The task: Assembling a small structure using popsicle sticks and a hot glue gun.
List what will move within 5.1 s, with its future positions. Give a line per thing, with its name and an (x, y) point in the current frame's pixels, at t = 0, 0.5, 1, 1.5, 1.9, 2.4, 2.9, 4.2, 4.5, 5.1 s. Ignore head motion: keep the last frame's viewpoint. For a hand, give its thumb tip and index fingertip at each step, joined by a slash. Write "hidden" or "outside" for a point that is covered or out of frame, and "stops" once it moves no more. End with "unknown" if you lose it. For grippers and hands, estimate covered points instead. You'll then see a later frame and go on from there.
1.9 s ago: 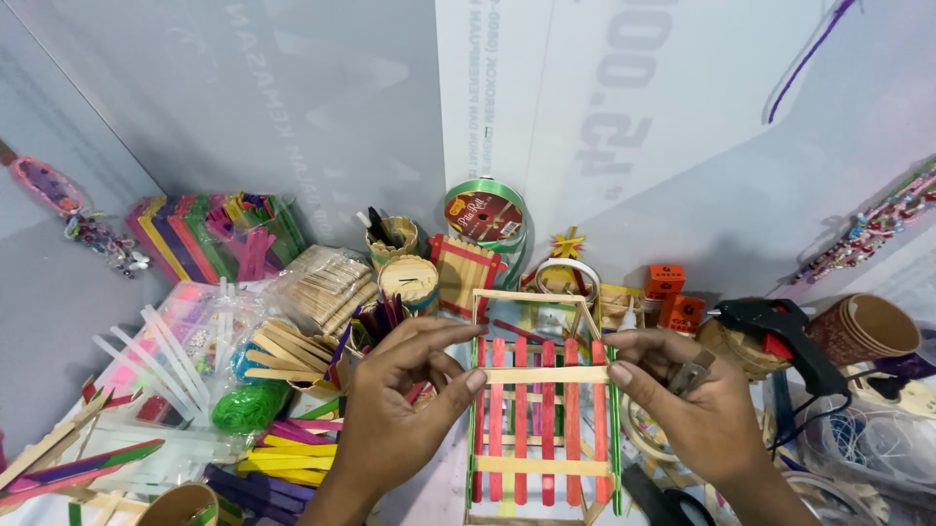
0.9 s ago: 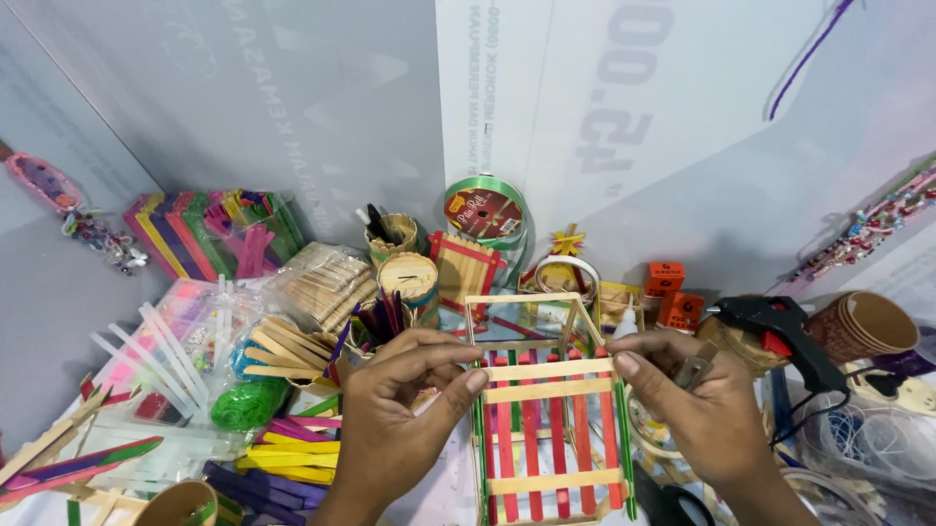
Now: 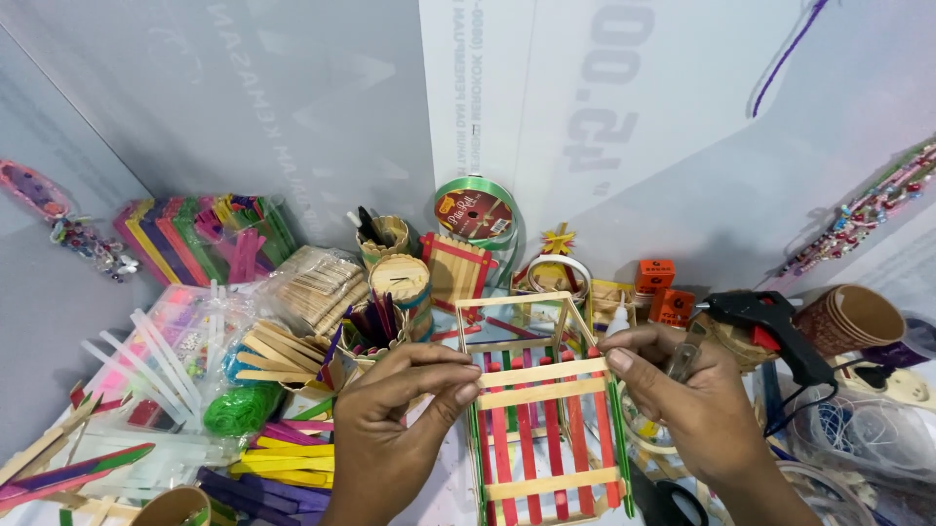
red and green popsicle stick house frame: (544, 421) (543, 420) (546, 420) (537, 399) (520, 366) stops
plain wooden popsicle stick: (543, 373) (540, 374) (543, 372) (530, 330) (531, 333) (540, 337) (541, 335) (522, 320) (505, 323) (509, 317)
plain wooden popsicle stick: hidden hidden hidden hidden hidden hidden hidden (433, 297) (481, 315) (503, 316)
metal utility knife: (680, 365) (687, 358) (685, 359) (655, 337) (648, 335) (660, 335) (661, 333) (651, 327) (641, 326) (632, 358)
left hand: (471, 384)/(477, 373) (469, 384)/(457, 353) (472, 377)/(463, 356) (474, 329)/(472, 313) (296, 296)/(298, 294) (267, 329)/(256, 330) (267, 311)/(260, 325) (408, 287)/(414, 291) (428, 305)/(435, 299) (445, 307)/(458, 302)
right hand: (619, 355)/(602, 347) (620, 356)/(601, 349) (620, 352)/(605, 353) (589, 335)/(587, 329) (587, 341)/(586, 340) (600, 349)/(596, 344) (603, 345)/(598, 338) (574, 338)/(572, 335) (570, 340)/(564, 332) (567, 344)/(564, 307)

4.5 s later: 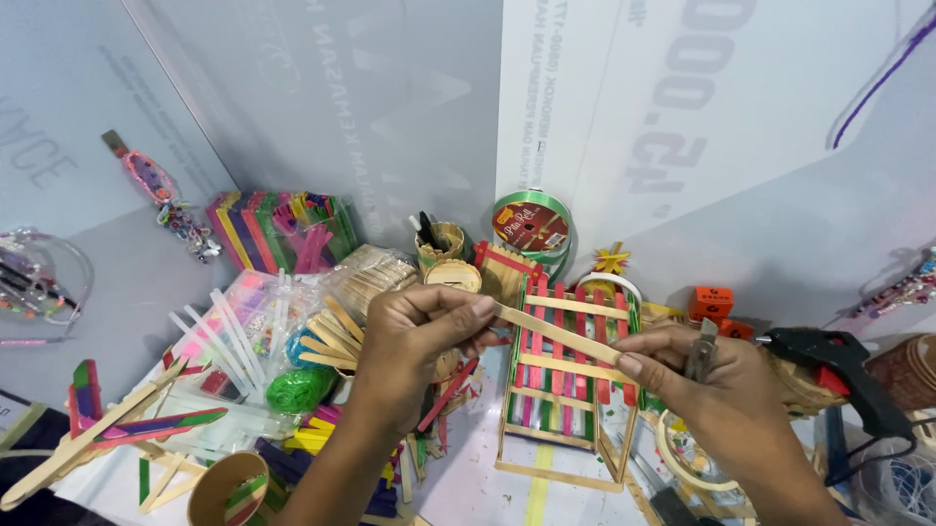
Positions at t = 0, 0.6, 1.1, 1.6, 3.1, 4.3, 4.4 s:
plain wooden popsicle stick: (562, 336) (567, 330) (569, 334) (574, 335) (578, 344) (605, 349) (606, 349)
plain wooden popsicle stick: (538, 326) (561, 329) (566, 334) (571, 335) (578, 344) (605, 352) (605, 352)
metal utility knife: (701, 354) (690, 385) (687, 393) (685, 391) (675, 417) (731, 411) (733, 410)
left hand: (491, 311)/(497, 306) (506, 314)/(518, 311) (507, 313)/(524, 324) (514, 320)/(532, 329) (519, 334)/(523, 316) (538, 355)/(544, 348) (541, 358)/(544, 343)
right hand: (624, 360)/(618, 352) (622, 363)/(623, 326) (630, 365)/(630, 326) (632, 360)/(631, 327) (623, 366)/(630, 332) (675, 363)/(674, 340) (679, 361)/(676, 339)

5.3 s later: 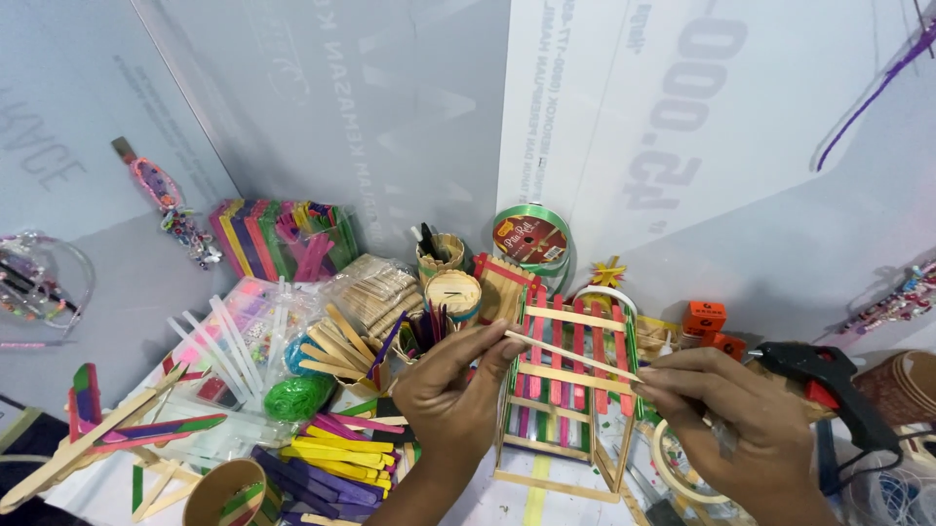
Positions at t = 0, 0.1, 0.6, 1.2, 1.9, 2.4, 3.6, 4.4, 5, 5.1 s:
plain wooden popsicle stick: (573, 357) (576, 355) (594, 378) (579, 353) (582, 352) (569, 354) (542, 347) (621, 288) (602, 296) (605, 294)
plain wooden popsicle stick: (573, 357) (576, 355) (594, 378) (579, 353) (582, 352) (569, 354) (542, 347) (621, 288) (602, 296) (605, 294)
metal utility knife: (722, 431) (725, 420) (736, 380) (738, 386) (744, 367) (726, 364) (688, 370) (783, 341) (743, 329) (746, 324)
left hand: (519, 347)/(501, 323) (522, 345)/(510, 331) (550, 369)/(546, 350) (511, 337)/(508, 320) (523, 346)/(519, 327) (560, 359)/(562, 353) (544, 348)/(547, 335) (585, 276)/(583, 259) (574, 275)/(579, 276) (561, 271)/(557, 254)
right hand: (646, 396)/(643, 371) (644, 388)/(644, 372) (651, 395)/(651, 399) (656, 381)/(649, 360) (655, 366)/(652, 356) (637, 365)/(636, 359) (605, 363)/(596, 354) (683, 335)/(675, 328) (664, 328)/(655, 331) (667, 323)/(660, 328)

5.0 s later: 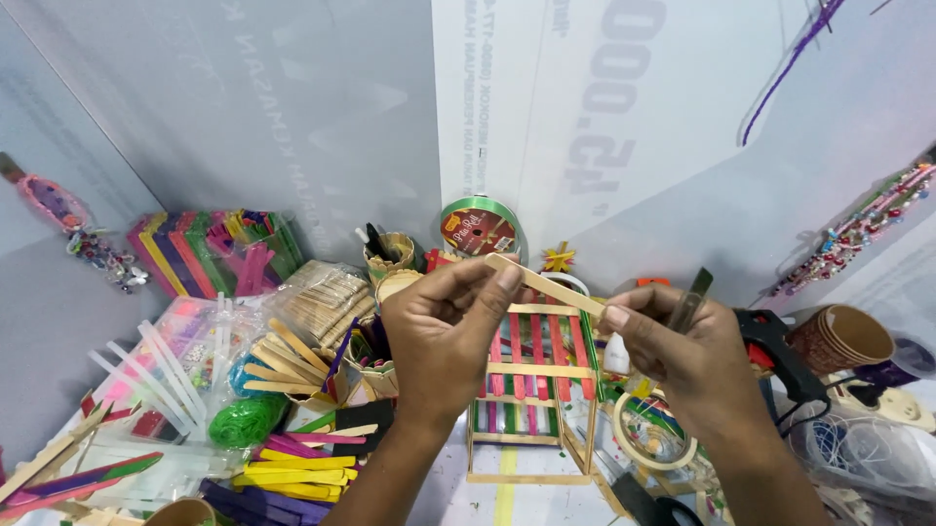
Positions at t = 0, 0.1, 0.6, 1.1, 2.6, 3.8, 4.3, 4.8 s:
plain wooden popsicle stick: (550, 288) (553, 286) (562, 293) (560, 312) (536, 341) (547, 378) (540, 380) (537, 379)
plain wooden popsicle stick: (550, 288) (553, 286) (565, 292) (564, 311) (537, 340) (550, 516) outside outside
metal utility knife: (686, 307) (688, 302) (688, 348) (697, 348) (687, 349) (680, 391) (667, 394) (663, 393)
left hand: (517, 271)/(522, 271) (504, 268)/(500, 250) (495, 267)/(495, 265) (536, 309)/(527, 279) (487, 343)/(488, 319) (516, 510)/(514, 495) outside/(526, 514) outside/(509, 507)
right hand: (613, 313)/(605, 317) (615, 308)/(610, 313) (609, 319)/(615, 295) (619, 343)/(611, 328) (611, 358)/(606, 345) (613, 390)/(611, 382) (606, 390)/(599, 381) (601, 386)/(594, 380)

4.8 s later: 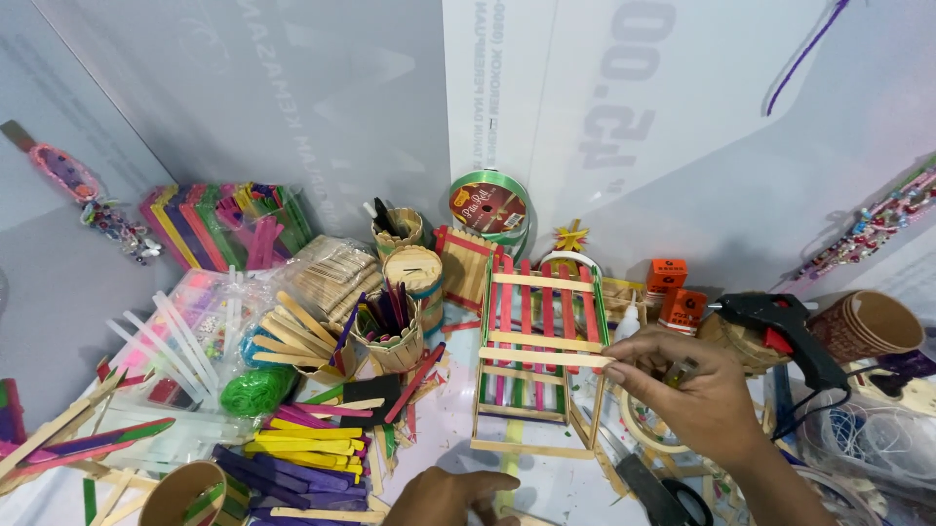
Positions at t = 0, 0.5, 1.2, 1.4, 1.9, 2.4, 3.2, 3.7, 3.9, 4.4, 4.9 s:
red and green popsicle stick house frame: (540, 355) (540, 355) (540, 355) (538, 353) (545, 357) (539, 358) (560, 386) (562, 400) (562, 402) (558, 413) (551, 403)
plain wooden popsicle stick: (547, 357) (548, 355) (545, 357) (547, 357) (549, 368) (678, 323) (742, 310) (736, 309) (733, 308) (726, 307) (679, 266)
metal utility knife: (677, 374) (673, 373) (662, 384) (661, 384) (668, 389) (850, 376) hidden hidden hidden hidden hidden
left hand: (516, 521)/(516, 482) (484, 374)/(480, 338) (457, 319)/(464, 296) (482, 295)/(475, 344) (502, 313)/(457, 354) (482, 305)/(493, 330) (477, 315)/(484, 322) (476, 324)/(485, 331) (473, 324)/(479, 333) (466, 328)/(462, 343) (466, 326)/(474, 333)
right hand: (613, 365)/(606, 359) (611, 364)/(606, 354) (609, 372)/(599, 350) (609, 375)/(598, 350) (614, 383)/(601, 366) (723, 352)/(726, 345) (802, 346)/(793, 333) (796, 344)/(784, 332) (792, 343)/(783, 330) (786, 342)/(777, 330) (734, 305)/(740, 292)

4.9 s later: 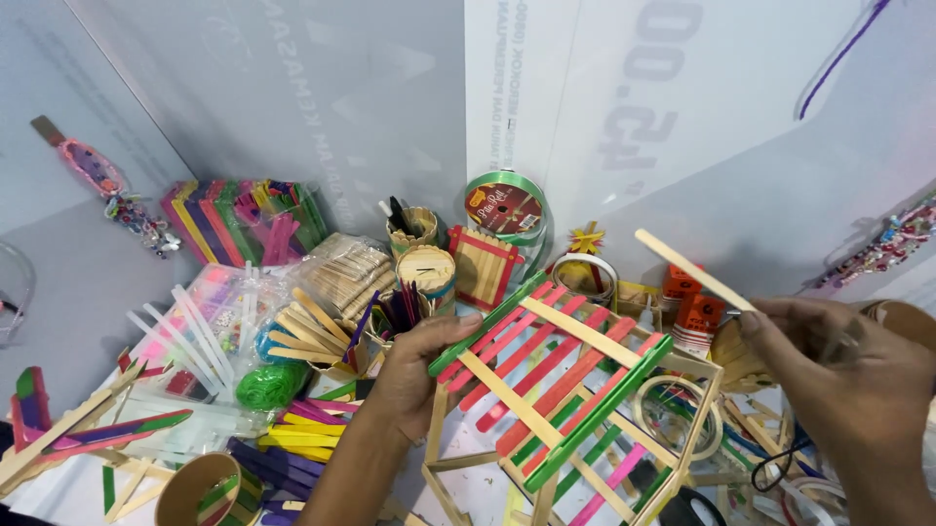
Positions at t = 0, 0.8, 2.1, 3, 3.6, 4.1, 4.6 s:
red and green popsicle stick house frame: (563, 406) (566, 391) (590, 384) stops
plain wooden popsicle stick: (696, 272) (612, 315) (602, 333) stops
left hand: (479, 327)/(487, 334) (515, 334)/(501, 367) (543, 356)/(542, 374) stops
right hand: (753, 312)/(760, 299) (681, 356)/(685, 339) (573, 433)/(586, 415) (562, 435)/(574, 413) (560, 430)/(569, 412) stops

